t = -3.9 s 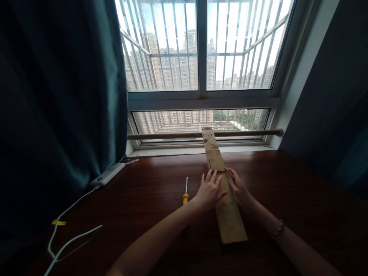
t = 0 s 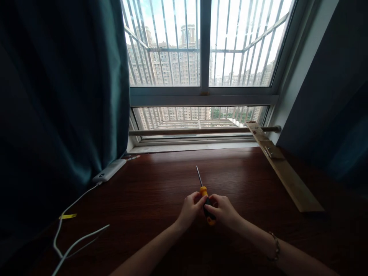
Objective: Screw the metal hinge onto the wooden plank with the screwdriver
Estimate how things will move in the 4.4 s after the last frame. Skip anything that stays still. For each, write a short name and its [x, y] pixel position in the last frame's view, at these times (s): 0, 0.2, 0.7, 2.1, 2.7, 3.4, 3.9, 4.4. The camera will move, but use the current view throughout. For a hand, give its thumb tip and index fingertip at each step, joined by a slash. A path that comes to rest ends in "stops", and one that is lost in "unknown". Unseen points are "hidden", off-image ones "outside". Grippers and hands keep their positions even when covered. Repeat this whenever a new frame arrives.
yellow and black screwdriver: [204, 195] [230, 191] [270, 182] [270, 185] stops
left hand: [207, 196]/[207, 198] [213, 209]/[214, 196] [213, 214]/[217, 214] [213, 220]/[219, 200] [215, 243]/[217, 216] unknown
right hand: [207, 204]/[207, 205] [233, 199]/[234, 199] [272, 189]/[276, 193] [266, 189]/[268, 181] [221, 255]/[208, 221] unknown

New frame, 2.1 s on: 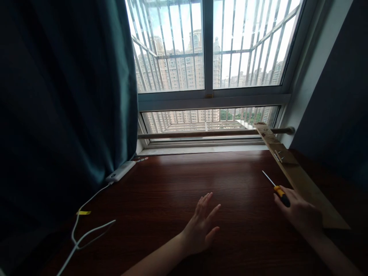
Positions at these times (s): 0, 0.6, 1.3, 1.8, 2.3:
left hand: [214, 228]/[220, 207] [213, 255]/[218, 224] unknown
right hand: [275, 198]/[278, 188] [219, 268]/[208, 229] unknown

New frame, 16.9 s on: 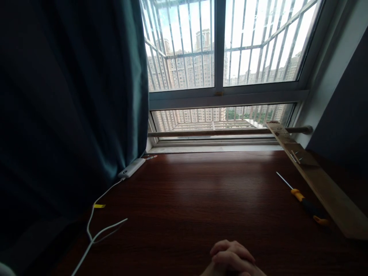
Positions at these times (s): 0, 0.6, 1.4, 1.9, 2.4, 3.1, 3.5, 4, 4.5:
wooden plank with hinge: [310, 169] [310, 169] [310, 169] [310, 169] [310, 169] [313, 170] [315, 169] [279, 168] [229, 176]
left hand: outside/[253, 263] outside/[253, 263] [212, 207]/[212, 192] [216, 228]/[219, 210] [230, 233]/[235, 231] [317, 188]/[312, 187] [318, 183]/[328, 187] [262, 184]/[268, 187] [212, 200]/[219, 199]

